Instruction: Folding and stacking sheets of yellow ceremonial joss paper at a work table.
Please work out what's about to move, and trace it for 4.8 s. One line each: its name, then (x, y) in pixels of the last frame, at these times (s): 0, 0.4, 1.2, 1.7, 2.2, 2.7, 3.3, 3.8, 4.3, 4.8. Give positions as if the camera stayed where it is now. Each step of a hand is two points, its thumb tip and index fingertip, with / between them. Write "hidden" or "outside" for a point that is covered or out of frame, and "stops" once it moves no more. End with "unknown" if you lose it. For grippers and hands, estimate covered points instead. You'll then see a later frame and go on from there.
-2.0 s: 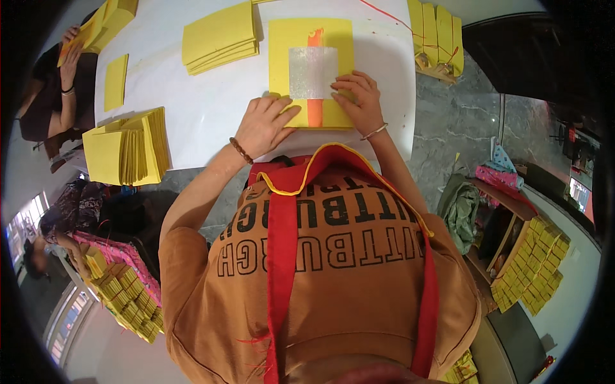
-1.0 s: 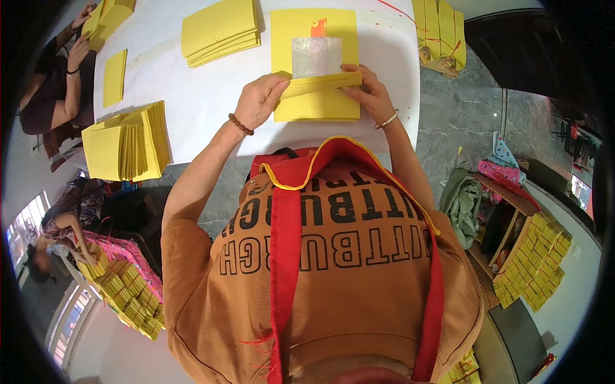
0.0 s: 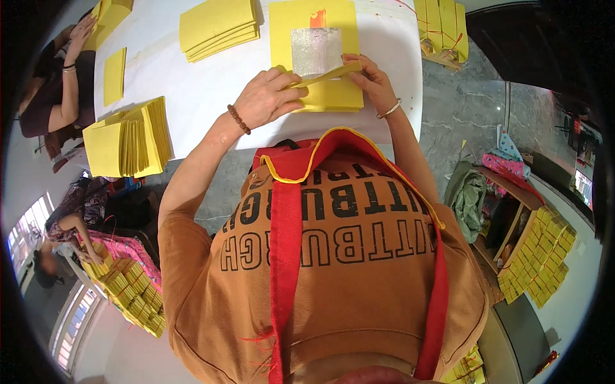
thin bunch of yellow joss paper sheets: (314, 50) (314, 49) (316, 50) (316, 50) (319, 47) (319, 65) (314, 82) (318, 63) (314, 63) (314, 61)
left hand: (297, 106)/(305, 89) (296, 93)/(302, 82) (296, 103)/(304, 90) (284, 84)/(280, 51) (287, 79)/(295, 67) (287, 95)/(294, 85) (276, 111)/(286, 102) (282, 66)/(275, 75) (280, 60)/(276, 66) (280, 55)/(271, 52)
right hand: (351, 76)/(346, 62) (349, 77)/(345, 64) (355, 77)/(348, 62) (351, 79)/(349, 65) (359, 74)/(365, 51) (396, 66)/(383, 57) (356, 110)/(346, 97) (349, 77)/(348, 68) (346, 73)/(349, 59) (347, 73)/(350, 60)

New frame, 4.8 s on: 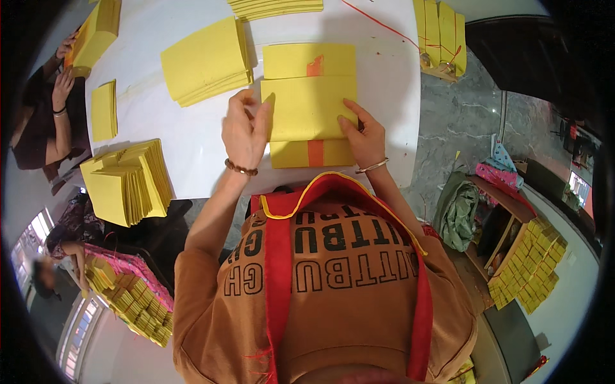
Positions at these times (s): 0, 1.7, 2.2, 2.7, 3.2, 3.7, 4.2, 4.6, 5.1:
stack of folded yellow joss paper: (206, 61) (206, 61) (206, 61) (218, 62) (213, 61) (201, 80) (201, 72) (188, 57) (189, 73)
thin bunch of yellow joss paper sheets: (308, 108) (308, 105) (200, 47) (217, 49) (217, 53) hidden hidden hidden hidden
left hand: (273, 106)/(264, 101) (304, 132)/(318, 104) (190, 71)/(195, 42) (201, 68)/(178, 66) (196, 71)/(194, 58) (199, 105)/(159, 77) (195, 95)/(171, 68) (158, 104)/(144, 74) (199, 98)/(180, 79)
right hand: (341, 120)/(345, 103) (339, 93)/(349, 64) (307, 48)/(312, 28) (238, 61)/(252, 32) (240, 56)/(268, 26) (229, 93)/(234, 32) (218, 82)/(227, 44) (214, 65)/(217, 44) (209, 91)/(218, 27)

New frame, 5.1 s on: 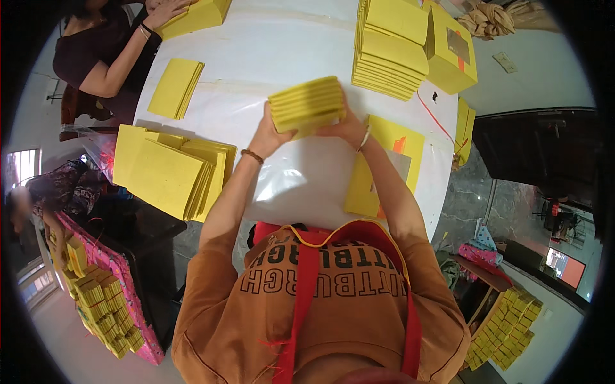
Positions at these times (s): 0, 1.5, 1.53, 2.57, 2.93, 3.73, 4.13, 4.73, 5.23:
stack of unfolded yellow joss paper with silver foil: (388, 167) (388, 167) (388, 167) (388, 167) (388, 167) (388, 167) (388, 167) (388, 167) (371, 169)
stack of folded yellow joss paper: (307, 106) (315, 107) (314, 105) (314, 101) (310, 72) (308, 73) (312, 70) (328, 96) (328, 96)
left hand: (297, 131)/(284, 104) (287, 108)/(278, 91) (288, 106)/(278, 91) (291, 97)/(287, 97) (291, 70)/(286, 70) (288, 64)/(281, 64) (287, 52)/(281, 60) (336, 162)/(332, 154) (338, 174)/(331, 154)
right hand: (315, 129)/(340, 81) (325, 121)/(337, 98) (324, 118)/(337, 98) (322, 108)/(333, 98) (325, 94)/(338, 84) (423, 150)/(421, 140) (443, 173)/(443, 165) (416, 178)/(416, 168) (389, 182)/(391, 168)

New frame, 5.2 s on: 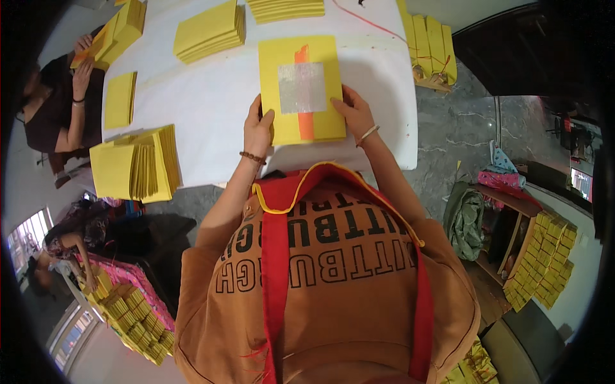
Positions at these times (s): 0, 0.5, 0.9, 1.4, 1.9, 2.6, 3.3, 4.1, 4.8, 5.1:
stack of unfolded yellow joss paper with silver foil: (302, 90) (300, 89) (295, 51) stops
thin bunch of yellow joss paper sheets: hidden hidden (300, 85) (300, 85) (301, 84) (301, 84) (301, 84) (304, 97) stops
left hand: (273, 109)/(264, 94) (273, 110)/(263, 95) (291, 140)/(295, 122) (289, 128)/(287, 126) (287, 123)/(286, 121) (288, 116)/(287, 119) (256, 120)/(273, 104) (272, 112)/(271, 110) (270, 93)/(270, 99) (270, 94)/(269, 105)
right hand: (334, 99)/(336, 85) (339, 102)/(345, 85) (340, 114)/(334, 112) (350, 107)/(335, 113) (352, 105)/(336, 111) (335, 120)/(334, 104) (340, 123)/(335, 107) (329, 123)/(325, 110) (326, 101)/(331, 81) (326, 102)/(331, 86)

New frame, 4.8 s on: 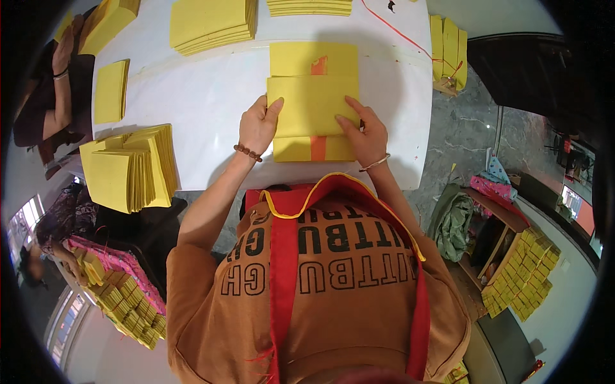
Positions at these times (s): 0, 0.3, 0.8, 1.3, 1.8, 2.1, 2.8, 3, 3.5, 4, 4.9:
thin bunch of yellow joss paper sheets: (313, 106) (312, 106) (314, 107) (315, 102) (313, 106) (312, 100) (314, 104) (319, 100) (217, 14) (220, 16) (213, 11)
left hand: (280, 101)/(278, 105) (279, 102)/(276, 112) (302, 111)/(296, 86) (327, 126)/(329, 92) (305, 102)/(306, 78) (306, 102)/(302, 76) (315, 130)/(325, 106) (313, 113)/(324, 97) (207, 26)/(220, 3) (212, 42)/(225, 14) (213, 40)/(223, 7)
right hand: (340, 119)/(348, 98) (339, 119)/(346, 101) (335, 116)/(343, 96) (325, 112)/(336, 85) (308, 111)/(323, 76) (306, 109)/(317, 75) (360, 90)/(368, 64) (386, 91)/(391, 80) (384, 99)/(385, 88) (385, 101)/(387, 91) (374, 101)/(375, 87)

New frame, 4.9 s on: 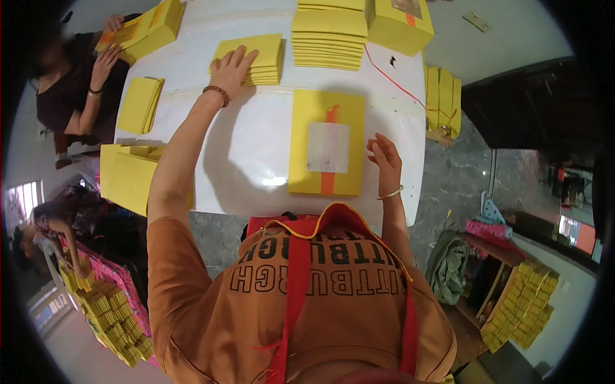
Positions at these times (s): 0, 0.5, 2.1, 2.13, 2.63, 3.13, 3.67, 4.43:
left hand: (244, 80)/(256, 52) (307, 135)/(318, 114) (303, 156)/(306, 126) (300, 152)/(303, 122) (319, 180)/(330, 163) (303, 187)/(317, 173) (306, 181)/(307, 174) (302, 170)/(302, 170)
right hand: (376, 146)/(377, 135) (367, 152)/(367, 142) (354, 125)/(364, 102) (349, 132)/(358, 108) (341, 161)/(346, 140) (334, 163)/(339, 143) (358, 149)/(348, 147) (364, 141)/(351, 136)

